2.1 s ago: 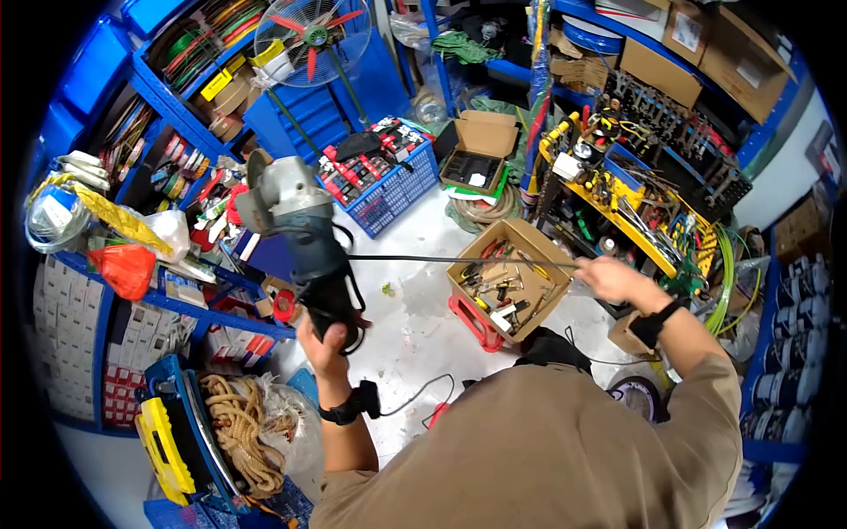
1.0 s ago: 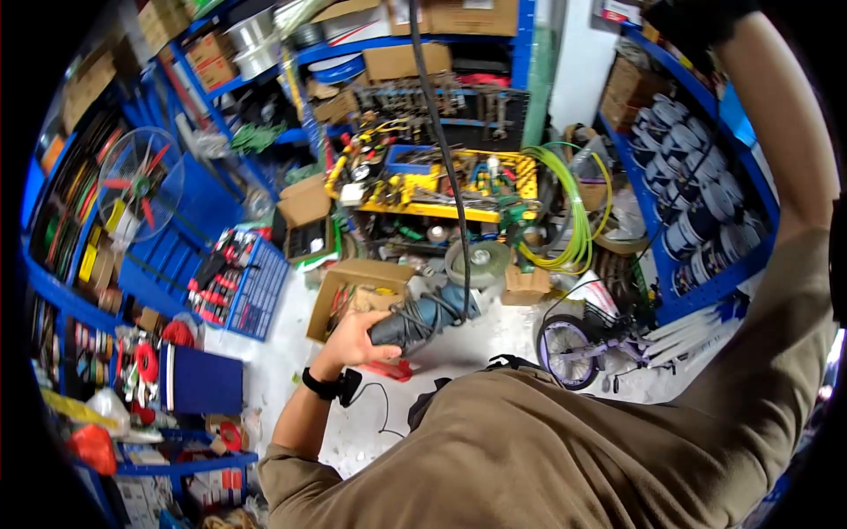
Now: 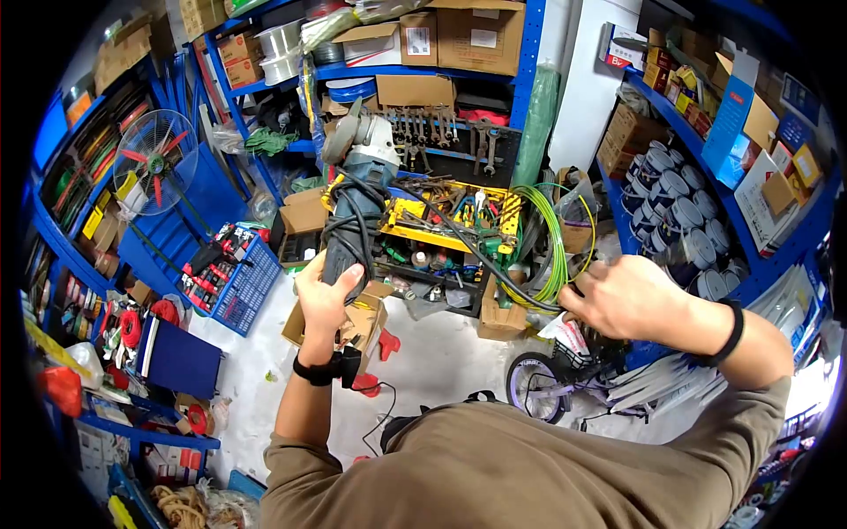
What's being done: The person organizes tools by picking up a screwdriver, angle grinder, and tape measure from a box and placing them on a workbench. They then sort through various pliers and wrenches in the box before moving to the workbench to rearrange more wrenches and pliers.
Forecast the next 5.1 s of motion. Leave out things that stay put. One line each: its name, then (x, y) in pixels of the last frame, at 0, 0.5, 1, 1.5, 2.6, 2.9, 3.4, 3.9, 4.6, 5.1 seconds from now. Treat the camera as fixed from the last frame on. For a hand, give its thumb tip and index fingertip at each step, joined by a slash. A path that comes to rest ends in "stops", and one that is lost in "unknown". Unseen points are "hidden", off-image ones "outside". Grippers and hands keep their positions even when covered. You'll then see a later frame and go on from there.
angle grinder with black cord: (357, 198) (363, 257) (313, 316) (262, 230) (386, 300) (458, 277) (442, 286) (417, 304) (453, 275) hidden
left hand: (357, 264)/(354, 256) (325, 313)/(328, 289) (251, 345)/(273, 306) (250, 287)/(251, 268) (317, 326)/(347, 306) (402, 316)/(416, 301) (433, 319)/(421, 313) (401, 323)/(393, 322) (371, 323)/(371, 327) (378, 326)/(375, 333)
right hand: (581, 300)/(582, 287) (241, 126)/(270, 114) (333, 208)/(339, 196) (338, 302)/(350, 298) (408, 217)/(407, 219) (492, 274)/(475, 262) (436, 286)/(427, 298) (412, 302)/(410, 312) (454, 260)/(464, 261) (465, 277)/(469, 277)

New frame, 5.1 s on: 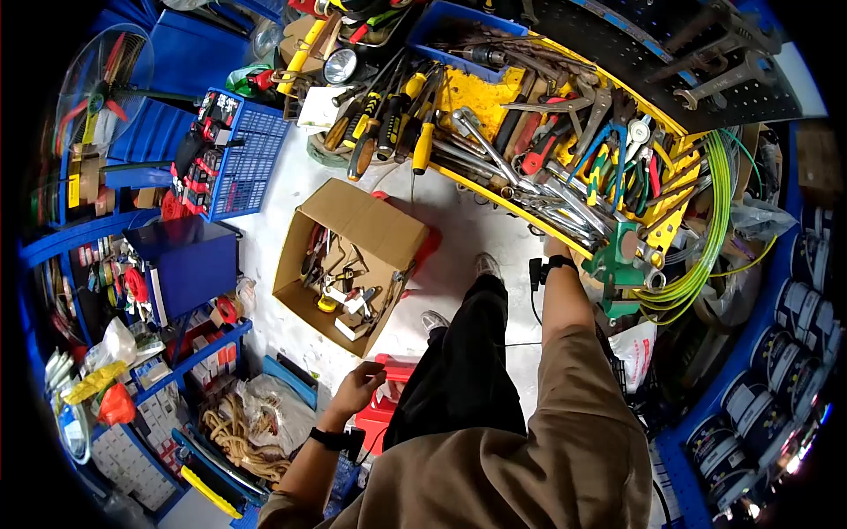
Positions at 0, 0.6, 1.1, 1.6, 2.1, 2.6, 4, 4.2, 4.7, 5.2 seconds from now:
bunch of red- and green-handled pliers: (318, 247) (318, 247) (318, 247) (318, 247) (318, 247) (319, 244) (253, 317) (359, 321) (687, 282) (631, 155)
thin gray metal rod tool: hidden hidden hidden hidden hidden hidden hidden (333, 393) (540, 357) (484, 114)
left hand: (383, 372)/(381, 365) (383, 365)/(382, 357) (327, 359)/(330, 350) (265, 354)/(271, 349) (266, 358)/(273, 356) (265, 352)/(273, 350) (274, 380)/(285, 367) (334, 401)/(360, 398) (492, 371)/(497, 377) (469, 138)/(472, 150)
right hand: (552, 211)/(558, 207) (549, 217)/(563, 208) (450, 288)/(455, 268) (313, 278)/(302, 263) (320, 247)/(318, 243) (318, 245)/(316, 241) (243, 352)/(240, 330) (334, 373)/(332, 350) (678, 332)/(677, 305) (640, 144)/(634, 148)

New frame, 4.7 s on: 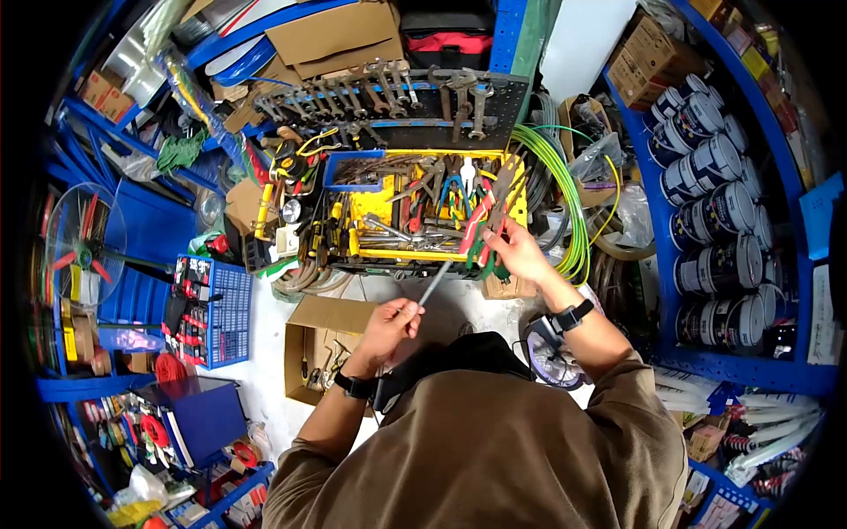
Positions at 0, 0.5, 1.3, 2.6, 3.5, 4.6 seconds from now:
bunch of red- and green-handled pliers: (490, 216) (463, 186) (476, 188) stops
thin gray metal rod tool: (433, 286) (370, 206) (362, 170) hidden hidden hidden
small white box: (350, 402) (350, 402) (350, 402) (350, 402) (342, 394) (278, 242)
left hand: (413, 302)/(421, 310) (367, 219)/(371, 224) (365, 164)/(354, 171) (300, 484)/(299, 477) (312, 491)/(311, 489) (271, 443)/(270, 440)
right hand: (483, 231)/(481, 225) (458, 178)/(458, 182) (519, 199)/(526, 192) (403, 405)/(391, 392) (351, 400)/(338, 396) (289, 233)/(276, 238)

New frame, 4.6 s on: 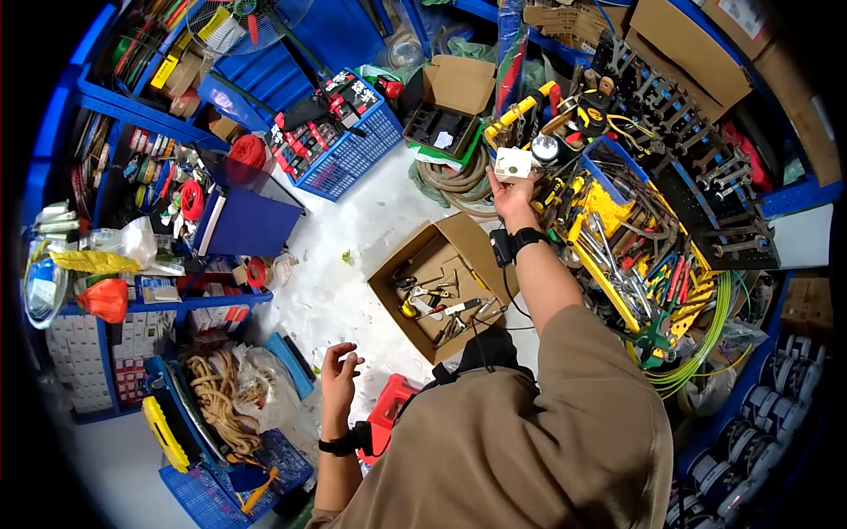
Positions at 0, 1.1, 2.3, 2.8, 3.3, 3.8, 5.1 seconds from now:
yellow tape measure: (409, 308) (409, 308) (405, 307) (586, 181) (608, 106) (594, 97) (599, 104)
left hand: (353, 351)/(351, 344) (346, 355)/(345, 348) (310, 353)/(313, 347) (364, 331)/(368, 322) (389, 333)/(389, 324) (394, 330)/(392, 319) (344, 315)/(346, 309)
right hand: (533, 167)/(513, 157) (413, 242)/(413, 239) (408, 290)/(412, 292) (565, 204)/(590, 170) (618, 127)/(606, 95) (607, 110)/(594, 92) (401, 314)/(392, 293)

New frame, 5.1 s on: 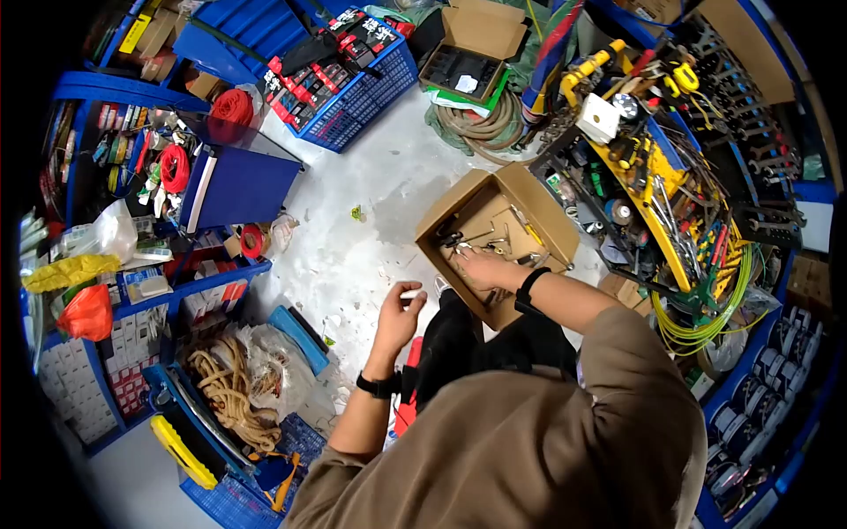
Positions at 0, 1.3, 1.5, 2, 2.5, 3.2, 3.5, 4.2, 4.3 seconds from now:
adjustable wrench with yellow-black handle: hidden (491, 249) (491, 247) (500, 246) (524, 254) (568, 270) (577, 272) (613, 341) (609, 360)
black and silver socket tool: hidden hidden hidden hidden (511, 231) (580, 225) (591, 226) (635, 272) (635, 293)
bunch of dark metal bits and hex keys: hidden hidden hidden (458, 253) (468, 250) (474, 259) (469, 250) (555, 307) (565, 332)
left hand: (422, 292)/(420, 283) (452, 316)/(447, 311) (450, 312)/(446, 307) (467, 276)/(460, 275) (467, 249)/(462, 242) (474, 255)/(467, 251) (473, 244)/(467, 247) (552, 305)/(558, 320) (573, 322)/(574, 335)
right hand: (473, 280)/(459, 256) (453, 245)/(449, 239) (459, 246)/(460, 243) (474, 244)/(471, 236) (514, 243)/(517, 234) (570, 240)/(567, 228) (580, 240)/(577, 228) (619, 298)/(617, 275) (617, 316)/(618, 293)

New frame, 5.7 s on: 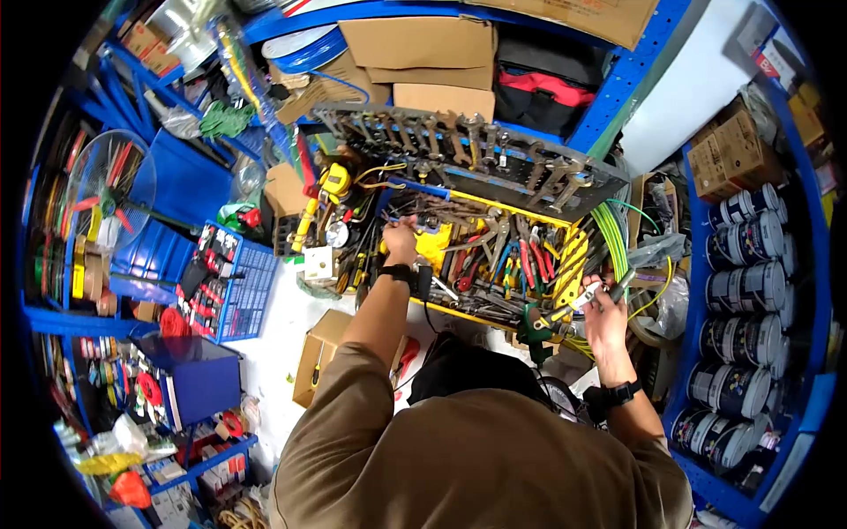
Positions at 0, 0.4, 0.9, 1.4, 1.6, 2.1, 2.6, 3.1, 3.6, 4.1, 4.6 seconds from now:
adjustable wrench with yellow-black handle: (568, 308) (574, 312) (548, 298) (502, 287) (486, 291) (464, 275) (378, 245) (453, 191) (452, 182) stops
black and silver socket tool: (622, 284) (637, 292) (615, 279) (553, 246) (514, 245) (517, 219) (420, 211) hidden hidden hidden hidden
left hand: (407, 218)/(404, 219) (400, 208)/(407, 206) (398, 195)/(406, 193) (479, 239)/(495, 226) (501, 253)/(515, 227) (460, 282)/(464, 277) (389, 254)/(388, 250) (459, 195)/(462, 189) (449, 188)/(452, 176) (454, 190)/(456, 181) (455, 180)/(451, 179)
right hand: (599, 285)/(607, 279) (612, 290)/(618, 284) (589, 277)/(597, 270) (528, 258)/(537, 238) (498, 260)/(506, 231) (492, 228)/(499, 224) (409, 225)/(423, 211) (494, 229)/(500, 216) (568, 285)/(573, 277) (557, 300)/(562, 291) (561, 307)/(567, 300)

